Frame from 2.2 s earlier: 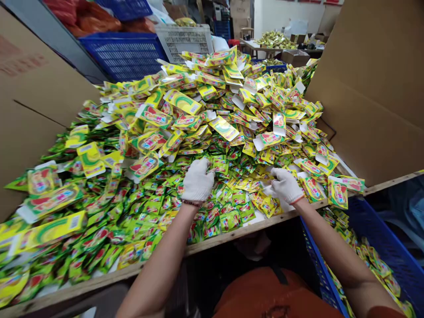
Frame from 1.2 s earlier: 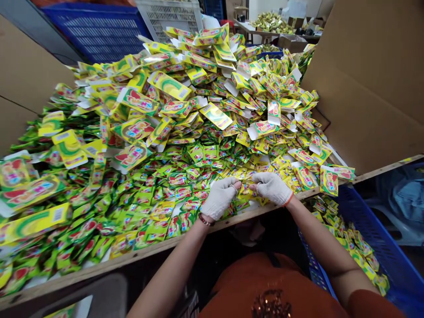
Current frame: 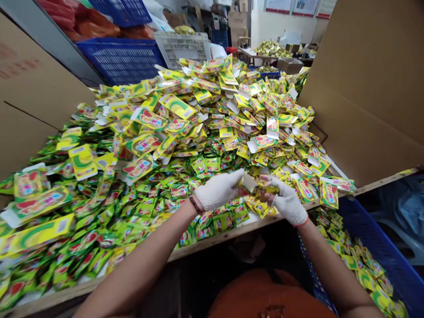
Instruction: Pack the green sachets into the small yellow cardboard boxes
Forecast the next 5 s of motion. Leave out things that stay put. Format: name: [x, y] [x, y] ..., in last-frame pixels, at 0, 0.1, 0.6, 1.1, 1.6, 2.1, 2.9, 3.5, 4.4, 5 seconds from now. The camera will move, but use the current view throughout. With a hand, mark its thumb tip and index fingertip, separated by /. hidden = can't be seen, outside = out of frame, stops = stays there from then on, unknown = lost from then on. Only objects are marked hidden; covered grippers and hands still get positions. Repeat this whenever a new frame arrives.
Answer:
small yellow cardboard box: [244, 182] [244, 192] [245, 202] [248, 204] [249, 199] [250, 205] [247, 208] [250, 209] hidden hidden
bunch of green and yellow sachets: [265, 188] [260, 193] [259, 198] [260, 200] hidden hidden hidden hidden hidden hidden
left hand: [241, 188]/[244, 177] [244, 201]/[249, 184] [240, 209]/[245, 192] [243, 211]/[249, 195] [247, 206]/[250, 187] [246, 204]/[243, 193] [245, 198]/[244, 200] [239, 207]/[243, 199] [212, 194]/[207, 197] [229, 188]/[223, 191]
right hand: [264, 195]/[263, 188] [258, 193]/[259, 186] [259, 195]/[258, 189] [258, 197]/[260, 193] [257, 203]/[258, 208] [256, 197]/[257, 191] [250, 198]/[248, 198] [258, 199]/[254, 198] [240, 186]/[244, 182] [244, 187]/[252, 188]

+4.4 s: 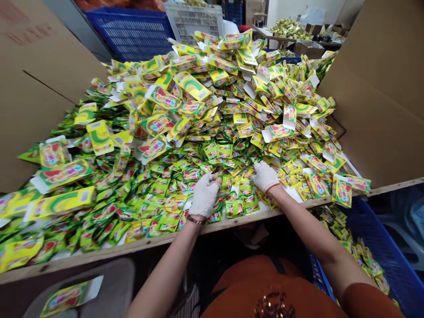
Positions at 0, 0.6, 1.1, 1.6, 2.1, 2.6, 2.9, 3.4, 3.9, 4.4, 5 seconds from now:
small yellow cardboard box: [191, 108] [191, 108] [191, 108] [184, 104] [240, 186] [243, 184] [245, 188] [249, 190] [256, 191] [253, 193] [247, 202]
bunch of green and yellow sachets: hidden [252, 177] [252, 178] [263, 183] [267, 179] [262, 183] [264, 185] [264, 186] hidden hidden hidden
left hand: [223, 180]/[219, 182] [242, 176]/[235, 178] [252, 180]/[243, 181] [195, 117]/[195, 104] [231, 191]/[238, 188] [240, 195]/[244, 171] [242, 194]/[243, 179] [245, 194]/[250, 179] [252, 196]/[257, 179] [253, 189]/[253, 179] [245, 191]/[243, 191]
right hand: [250, 175]/[254, 172] [257, 176]/[265, 178] [252, 180]/[257, 174] [257, 181]/[260, 177] [265, 175]/[263, 176] [259, 178]/[261, 177] [262, 181]/[263, 176] [264, 184]/[265, 187] [266, 195]/[265, 197] [261, 189]/[260, 193] [254, 188]/[251, 183]

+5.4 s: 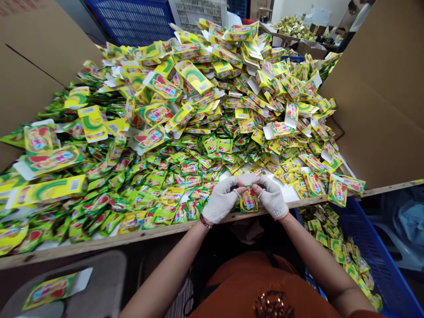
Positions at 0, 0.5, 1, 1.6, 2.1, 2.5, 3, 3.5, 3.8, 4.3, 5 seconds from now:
small yellow cardboard box: [248, 199] [249, 197] [248, 197] [249, 198] [262, 192] hidden hidden hidden hidden hidden hidden
bunch of green and yellow sachets: hidden hidden hidden hidden hidden hidden hidden [251, 174] [252, 175] [253, 177] [261, 180]
left hand: [246, 188]/[244, 188] [248, 187]/[248, 188] [243, 184]/[239, 192] [245, 188]/[246, 193] [237, 181]/[239, 181] [246, 179]/[237, 183] [239, 175]/[237, 171] [249, 177]/[241, 178] [247, 177]/[240, 179] [245, 176]/[242, 179] [221, 145]/[220, 141]
right hand: [252, 186]/[252, 186] [253, 186]/[250, 189] [253, 187]/[251, 192] [257, 192]/[248, 190] [275, 177]/[267, 177] [261, 174]/[266, 181] [261, 175]/[266, 175] [254, 177]/[263, 179] [255, 176]/[259, 171] stops

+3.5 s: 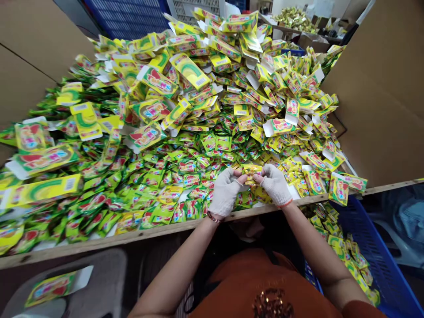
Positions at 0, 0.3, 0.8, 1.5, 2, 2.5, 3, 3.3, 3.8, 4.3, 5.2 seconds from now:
small yellow cardboard box: [176, 115] [176, 115] [176, 115] [176, 115] [211, 140] [238, 183] [243, 187] [244, 184] [246, 187] [248, 187] [250, 195]
bunch of green and yellow sachets: [250, 173] [251, 174] [252, 175] [260, 179] [254, 175] [259, 183] [260, 183] [261, 179] [260, 183] hidden hidden
left hand: [248, 176]/[240, 177] [246, 176]/[239, 178] [244, 175]/[241, 178] [219, 143]/[218, 138] [217, 144]/[212, 140] [232, 190]/[240, 170] [237, 193]/[243, 180] [243, 190]/[242, 177] [243, 191]/[243, 179] [245, 190]/[246, 175] [248, 191]/[247, 185]
right hand: [254, 176]/[262, 178] [254, 175]/[259, 170] [256, 175]/[260, 175] [257, 175]/[259, 171] [252, 176]/[249, 165] [255, 178]/[255, 177] [257, 178]/[257, 180] [256, 176]/[258, 178] [257, 182]/[257, 183] [255, 190]/[250, 192] [255, 183]/[256, 184]

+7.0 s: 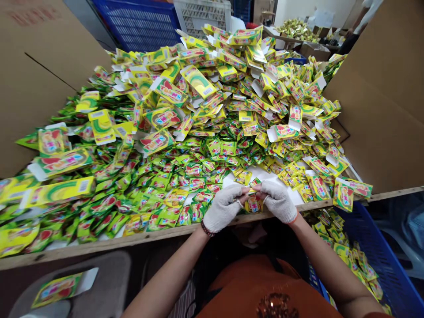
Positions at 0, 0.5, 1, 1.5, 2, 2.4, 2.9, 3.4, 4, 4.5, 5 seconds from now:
small yellow cardboard box: [253, 201] [254, 199] [264, 196] hidden hidden hidden hidden hidden hidden hidden hidden
small yellow cardboard box: [164, 118] [164, 118] [164, 118] [164, 118] [164, 118] [164, 118] [164, 118] [164, 118] [164, 118] [183, 119] [240, 180]
bunch of green and yellow sachets: hidden hidden hidden hidden hidden [249, 165] [254, 167] [251, 168] [253, 173] [254, 176] [254, 187]
left hand: [249, 197]/[252, 192] [248, 189]/[248, 196] [237, 183]/[237, 178] [233, 159]/[228, 154] [233, 166]/[228, 158] [243, 169]/[236, 165] [246, 171]/[241, 169] [249, 169]/[240, 167] [251, 172]/[246, 171] [184, 132]/[181, 127] unknown
right hand: [258, 193]/[250, 191] [258, 192]/[253, 188] [277, 189]/[271, 181] [246, 178]/[248, 180] [247, 179]/[249, 171] [255, 167]/[256, 168] [260, 166]/[263, 169] [256, 169]/[259, 176] [251, 172]/[252, 169] [250, 173]/[251, 170] [251, 191]/[244, 189]

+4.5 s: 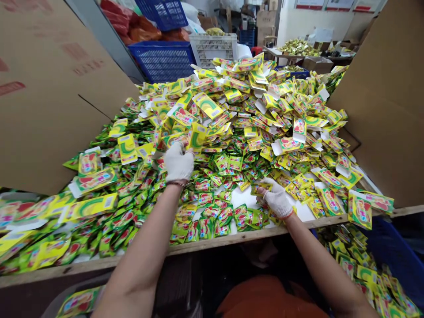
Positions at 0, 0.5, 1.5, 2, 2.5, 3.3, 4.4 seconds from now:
small yellow cardboard box: [195, 140] [247, 196] [259, 209] [262, 208] [262, 211] [258, 217] [260, 217]
bunch of green and yellow sachets: [260, 191] [260, 202] [269, 200] hidden hidden hidden hidden
right hand: [257, 188]/[257, 184] [258, 206]/[251, 204] [268, 199]/[267, 200] [270, 202]/[268, 205] [269, 203]/[265, 200] [261, 202]/[257, 203] [262, 210]/[260, 207]

